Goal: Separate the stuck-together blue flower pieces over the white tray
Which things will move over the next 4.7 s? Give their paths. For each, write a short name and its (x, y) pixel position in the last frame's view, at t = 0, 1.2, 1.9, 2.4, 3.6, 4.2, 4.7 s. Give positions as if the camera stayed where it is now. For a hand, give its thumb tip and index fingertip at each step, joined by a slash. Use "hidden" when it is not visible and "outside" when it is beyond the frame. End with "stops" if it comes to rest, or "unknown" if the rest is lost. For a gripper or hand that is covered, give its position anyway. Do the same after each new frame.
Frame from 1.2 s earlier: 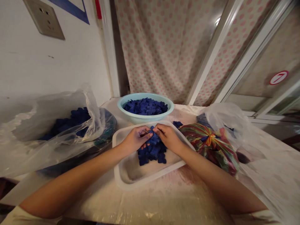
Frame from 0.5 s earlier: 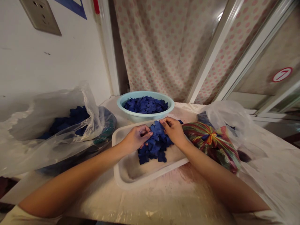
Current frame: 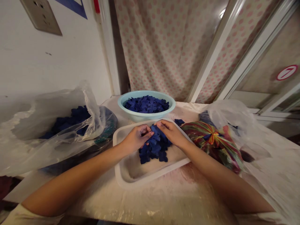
stack of blue flower pieces: (155, 129) (149, 129) (153, 129) (154, 130) (152, 126) (154, 127) (153, 124)
left hand: (154, 133)/(150, 136) (148, 126)/(145, 122) (154, 133)/(150, 123) (154, 133)/(149, 129) (149, 128)/(150, 128) (153, 131)/(153, 127) (153, 131)/(153, 125)
right hand: (158, 123)/(158, 128) (154, 137)/(148, 130) (154, 132)/(155, 135) (157, 129)/(160, 133) (153, 133)/(149, 131) (154, 131)/(154, 133) (155, 128)/(154, 131)

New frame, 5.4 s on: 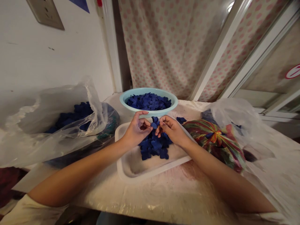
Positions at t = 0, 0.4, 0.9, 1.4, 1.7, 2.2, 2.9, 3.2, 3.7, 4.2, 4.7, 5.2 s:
right hand: (160, 122)/(162, 125) (169, 117)/(170, 119) (160, 129)/(159, 129) (156, 129)/(155, 126) (157, 127)/(155, 127) (158, 127)/(155, 127) (158, 126)/(156, 128) (158, 126)/(156, 128) (158, 127)/(155, 128) (158, 128)/(157, 130) (161, 125)/(161, 130) (161, 126)/(159, 124)

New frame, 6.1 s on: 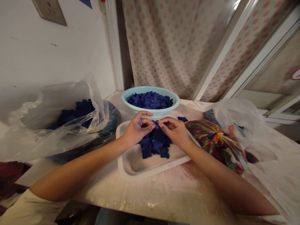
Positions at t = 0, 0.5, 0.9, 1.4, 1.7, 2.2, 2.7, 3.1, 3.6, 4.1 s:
right hand: (160, 124)/(159, 125) (164, 124)/(161, 122) (158, 127)/(156, 125) stops

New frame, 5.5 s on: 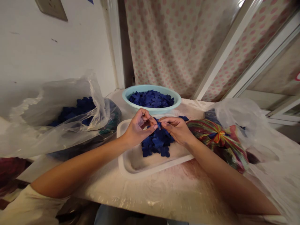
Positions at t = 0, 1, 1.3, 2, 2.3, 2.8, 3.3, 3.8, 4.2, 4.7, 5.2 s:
left hand: (159, 127)/(149, 119) (159, 126)/(148, 120) (159, 127)/(148, 120) (160, 128)/(150, 121) (159, 128)/(151, 122) (157, 126)/(149, 119) (158, 126)/(148, 120) (155, 123)/(146, 118) (153, 124)/(148, 118) (162, 128)/(159, 129) (157, 121)/(153, 127)
right hand: (162, 124)/(159, 125) (161, 125)/(159, 124) (161, 125)/(160, 125) (160, 126)/(159, 127) (160, 127)/(160, 129) (167, 118)/(169, 115) (163, 119)/(163, 123) (159, 126)/(159, 117) (160, 124)/(158, 124) (158, 126)/(161, 129) (168, 115)/(172, 120)

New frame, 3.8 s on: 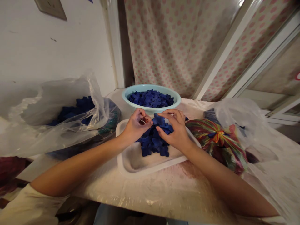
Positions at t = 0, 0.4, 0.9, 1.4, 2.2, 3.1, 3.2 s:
left hand: (154, 122)/(145, 117) (153, 123)/(147, 117) (161, 127)/(158, 129) (156, 121)/(152, 127) (157, 124)/(155, 127) (141, 104)/(128, 118) (139, 102)/(126, 117)
right hand: (159, 126)/(158, 117) (160, 123)/(157, 124) (158, 125)/(160, 129) (167, 115)/(171, 120) (158, 124)/(162, 130) (161, 127)/(169, 131) (171, 118)/(178, 125)

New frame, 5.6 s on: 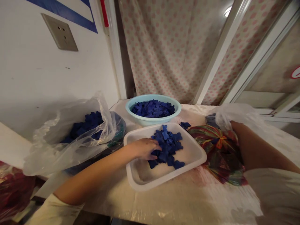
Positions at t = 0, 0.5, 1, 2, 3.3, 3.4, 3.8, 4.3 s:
stack of blue flower pieces: hidden (233, 119) (211, 122) (153, 132) (149, 129) (149, 129) (152, 130) (153, 132)
left hand: (157, 158)/(162, 152) (157, 155)/(156, 155) (164, 143)/(164, 141) (154, 132)/(153, 138) (148, 131)/(150, 131) (148, 132)/(151, 132) (154, 134)/(156, 132) (155, 136)/(154, 138)

